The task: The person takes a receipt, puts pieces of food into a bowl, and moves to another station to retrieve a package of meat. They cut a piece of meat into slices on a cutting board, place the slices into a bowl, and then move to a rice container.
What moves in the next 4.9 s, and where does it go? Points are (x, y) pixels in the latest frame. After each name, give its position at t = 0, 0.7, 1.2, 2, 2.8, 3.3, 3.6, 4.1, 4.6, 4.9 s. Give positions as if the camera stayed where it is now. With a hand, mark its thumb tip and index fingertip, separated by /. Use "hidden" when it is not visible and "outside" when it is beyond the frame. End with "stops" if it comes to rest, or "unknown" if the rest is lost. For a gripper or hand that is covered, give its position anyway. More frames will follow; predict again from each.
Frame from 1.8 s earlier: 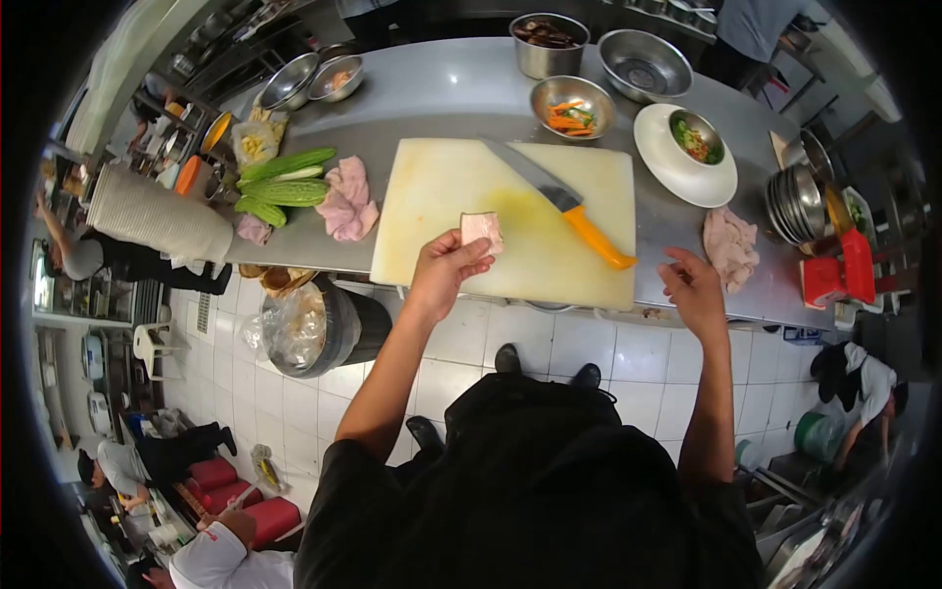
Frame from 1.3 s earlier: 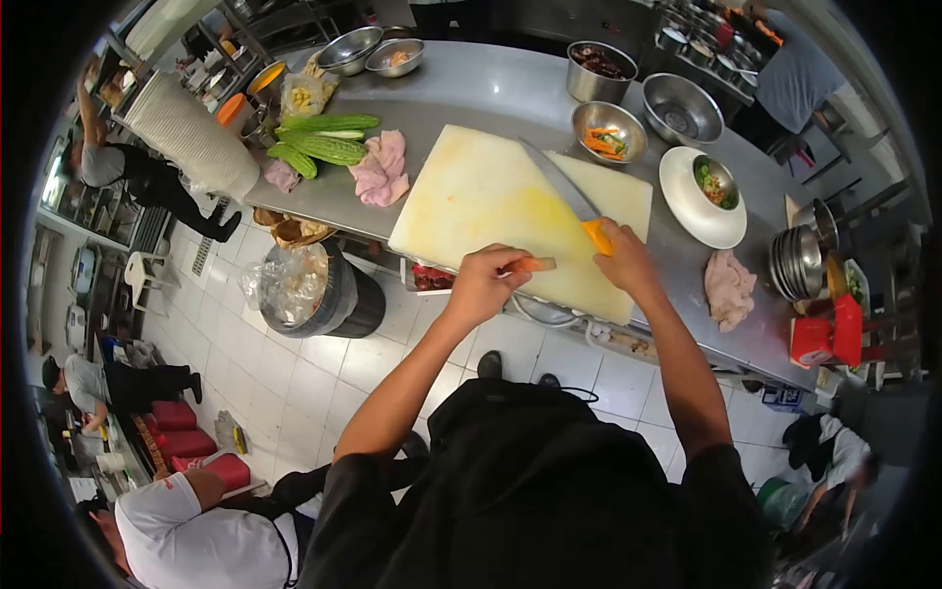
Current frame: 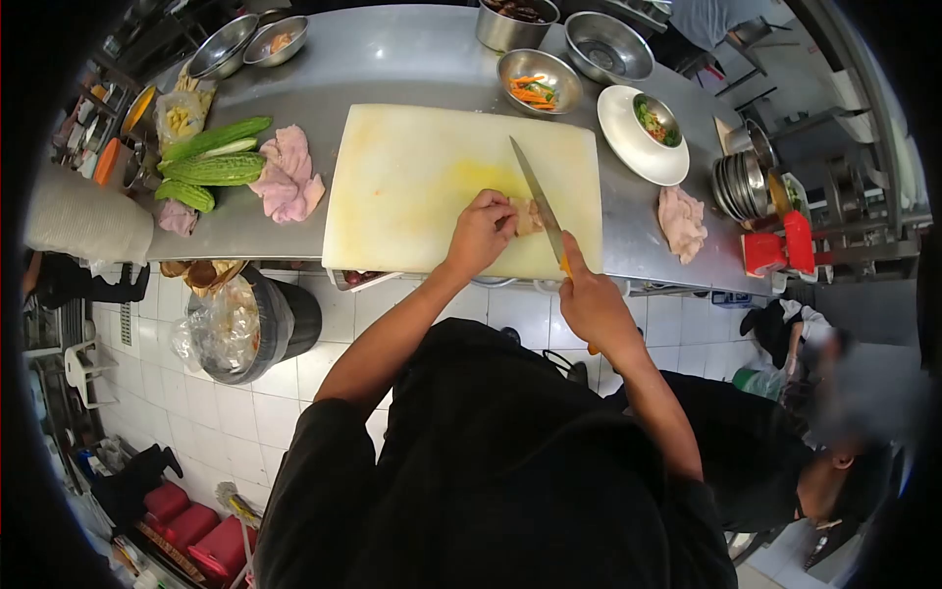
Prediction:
chef's knife with orange handle: (558, 247) (551, 225) (545, 228) (535, 232) (532, 232) (527, 234) (527, 228) (520, 229) (552, 215) (562, 219)
piece of pork: (525, 216) (524, 215) (519, 217) (515, 218) (514, 217) (513, 218) (514, 217) (513, 219) (509, 214) (488, 209)
left hand: (514, 220)/(514, 213) (514, 220)/(513, 214) (512, 218)/(510, 216) (510, 216)/(509, 210) (508, 213)/(509, 207) (506, 212)/(507, 207) (505, 213)/(507, 209) (507, 215)/(508, 212) (516, 224)/(511, 208) (488, 219)/(486, 202)
right hand: (570, 287)/(573, 237) (558, 251)/(563, 201) (550, 253)/(556, 205) (539, 253)/(545, 204) (536, 257)/(541, 206) (529, 263)/(538, 215) (532, 263)/(541, 216) (526, 261)/(536, 215) (557, 243)/(564, 198) (566, 249)/(572, 205)

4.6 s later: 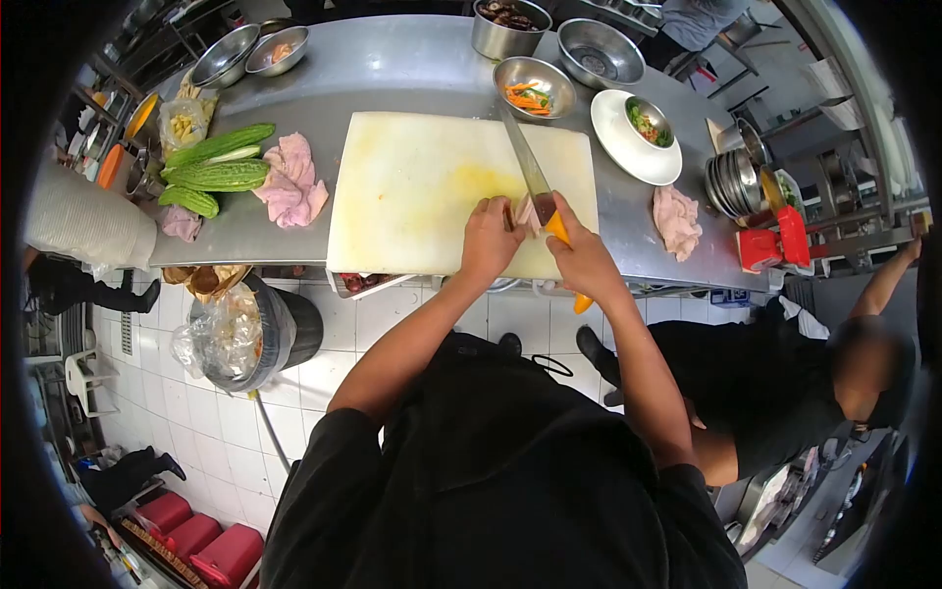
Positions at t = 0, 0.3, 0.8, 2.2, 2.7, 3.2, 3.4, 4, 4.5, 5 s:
chef's knife with orange handle: (549, 215) (560, 218) (542, 224) (586, 249) (577, 274) (561, 231) (554, 234) (562, 224) (563, 228) (555, 228)
piece of pork: (508, 215) (488, 211) (444, 214) stops
left hand: (515, 225)/(510, 210) (488, 221)/(486, 204) (507, 221)/(498, 193) (548, 231)/(544, 201) (539, 212)/(542, 205) (536, 208)/(537, 201) (535, 207)/(537, 203) (525, 192)/(526, 189) (530, 208)/(530, 201) (523, 200)/(522, 192)
right hand: (555, 241)/(560, 198) (564, 246)/(569, 204) (548, 249)/(550, 210) (592, 273)/(597, 233) (580, 302)/(589, 257) (563, 252)/(570, 208) (558, 257)/(565, 212) (565, 245)/(571, 204) (565, 251)/(573, 211) (559, 251)/(564, 211)

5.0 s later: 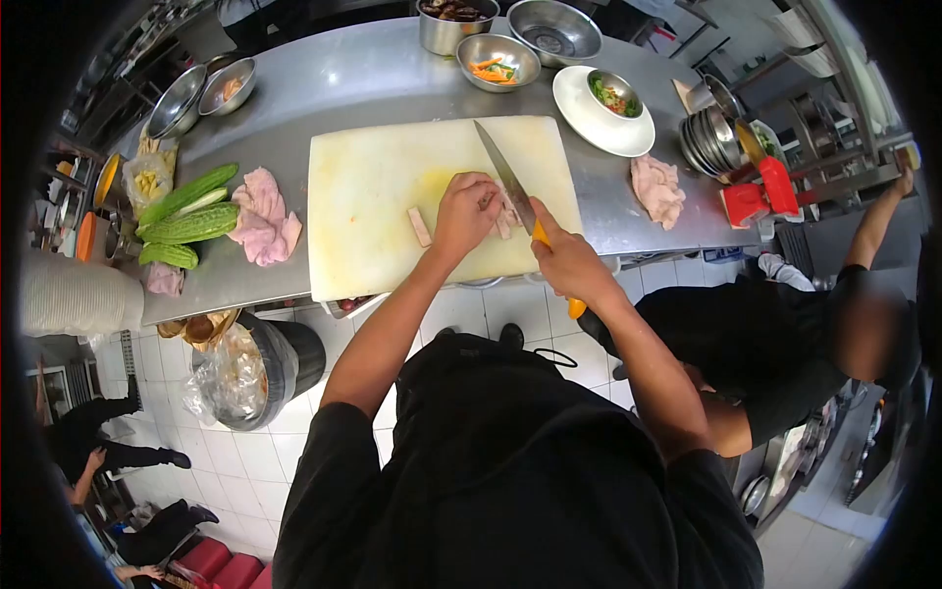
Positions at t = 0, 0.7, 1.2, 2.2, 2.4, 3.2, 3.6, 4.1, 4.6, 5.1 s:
chef's knife with orange handle: (533, 222) (521, 216) (521, 214) (509, 195) (517, 200) (516, 219) (507, 227) (509, 233) (501, 204) (497, 215)
bunch of thin pork slices: (503, 218) (498, 210) (500, 211) (495, 217) (497, 209) (499, 215) (509, 199) stops
left hand: (496, 197)/(494, 190) (493, 200)/(491, 197) (499, 194)/(498, 190) (496, 196)/(497, 191) (492, 198)/(493, 196) (488, 208)/(488, 201) (493, 215)/(494, 211) (478, 205)/(479, 198) stops
right hand: (540, 246)/(539, 202) (531, 241)/(530, 192) (529, 236)/(530, 188) (518, 215)/(517, 173) (527, 224)/(526, 181) (523, 246)/(522, 198) (510, 252)/(515, 205) (512, 257)/(517, 208) (508, 225)/(511, 179) (501, 237)/(504, 189)

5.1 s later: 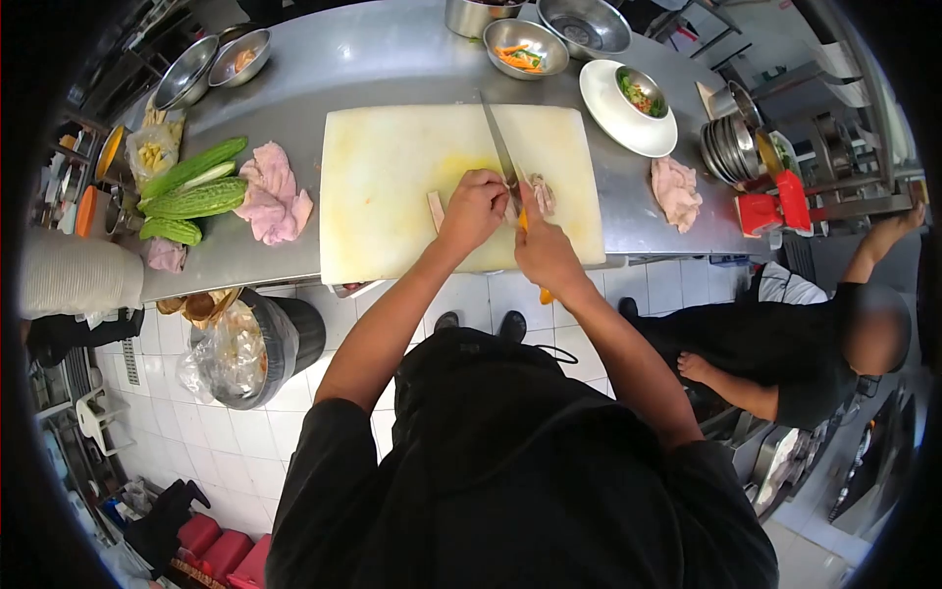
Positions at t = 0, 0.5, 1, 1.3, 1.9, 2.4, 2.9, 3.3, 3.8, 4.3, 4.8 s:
chef's knife with orange handle: (520, 206) (522, 208) (518, 224) (514, 198) (512, 217) (506, 213) (498, 184) (525, 198) (532, 200) (510, 218) (521, 202)
left hand: (503, 196)/(505, 190) (494, 195)/(494, 186) (497, 197)/(497, 192) (493, 196)/(496, 192) (493, 195)/(496, 191) (483, 194)/(483, 191) (481, 197)/(485, 197) (472, 190)/(477, 181) (496, 187)/(491, 181) (526, 173)/(528, 169) (447, 213)/(435, 196)
right hand: (522, 229)/(529, 181) (531, 233)/(530, 186) (522, 250)/(527, 203) (521, 220)/(524, 172) (514, 239)/(518, 192) (510, 246)/(515, 192) (502, 214)/(510, 168) (532, 229)/(537, 188) (550, 251)/(555, 210) (535, 267)/(537, 246) (520, 252)/(541, 220)

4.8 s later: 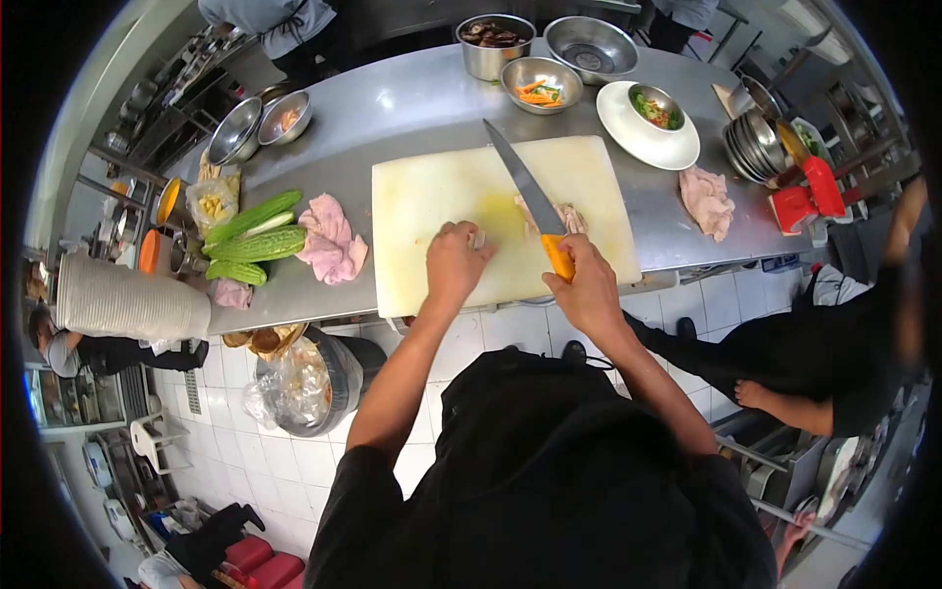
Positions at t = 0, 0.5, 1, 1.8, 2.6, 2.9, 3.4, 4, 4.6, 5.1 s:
chef's knife with orange handle: (551, 231) (523, 240) (481, 231) stops
piece of pork: (478, 240) (460, 235) (418, 271) (455, 314) (487, 386) (512, 420) (517, 448) (515, 464) (522, 427) (482, 546)
bunch of thin pork slices: (564, 219) (564, 219) (544, 213) (522, 222) (535, 247) (542, 249) (561, 284) (576, 299) (605, 233) (504, 463)
left hand: (486, 248)/(474, 233) (460, 247)/(452, 235) (417, 284)/(420, 272) (452, 327)/(456, 314) (490, 400)/(489, 382) (521, 432)/(516, 413) (526, 458)/(518, 440) (526, 477)/(517, 459) (545, 442)/(531, 427) (497, 550)/(488, 543)
right hand: (552, 276)/(567, 245) (525, 280)/(532, 249) (547, 226)/(588, 205) (525, 233)/(526, 213) (539, 248)/(531, 229) (543, 245)/(534, 234) (553, 304)/(547, 265) (572, 281)/(562, 280) (580, 197)/(578, 205) (466, 411)/(466, 415)

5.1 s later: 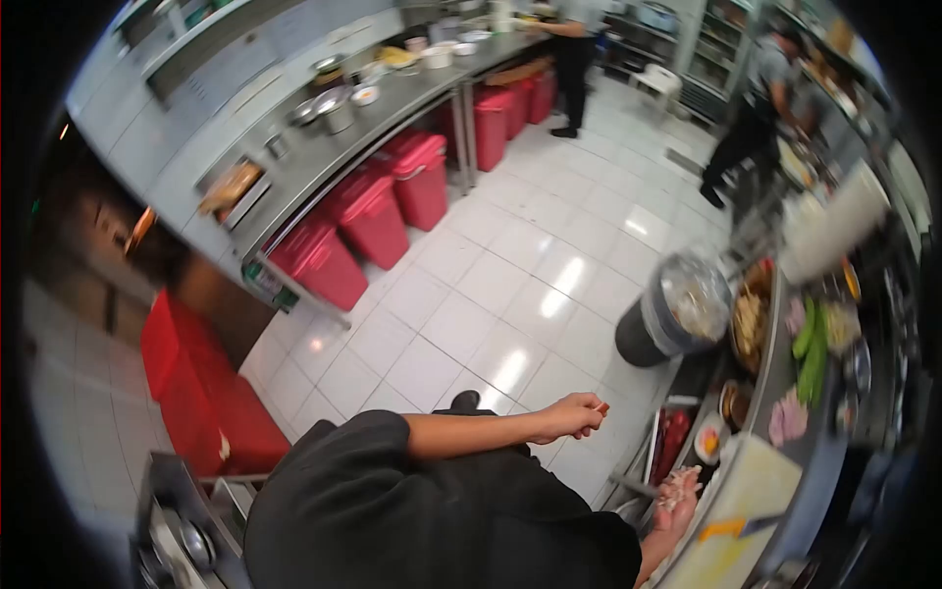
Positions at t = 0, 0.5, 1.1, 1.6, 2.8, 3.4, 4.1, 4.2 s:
piece of pork: (602, 408) (383, 269) hidden hidden hidden hidden hidden hidden
bunch of thin pork slices: (679, 489) (486, 302) (432, 222) (328, 144) (309, 136) (279, 146) (285, 114) (296, 102)
left hand: (600, 423)/(603, 417) (395, 278)/(399, 284) (336, 194)/(340, 197) (275, 191)/(277, 196) (272, 155)/(274, 158) (252, 172)/(253, 174) (260, 169)/(262, 171) (265, 158)/(266, 160)
right hand: (697, 473)/(691, 470) (492, 276)/(488, 281) (431, 205)/(431, 212) (320, 139)/(322, 145) (302, 136)/(303, 139) (270, 148)/(273, 152) (279, 113)/(280, 118) (291, 99)/(292, 104)

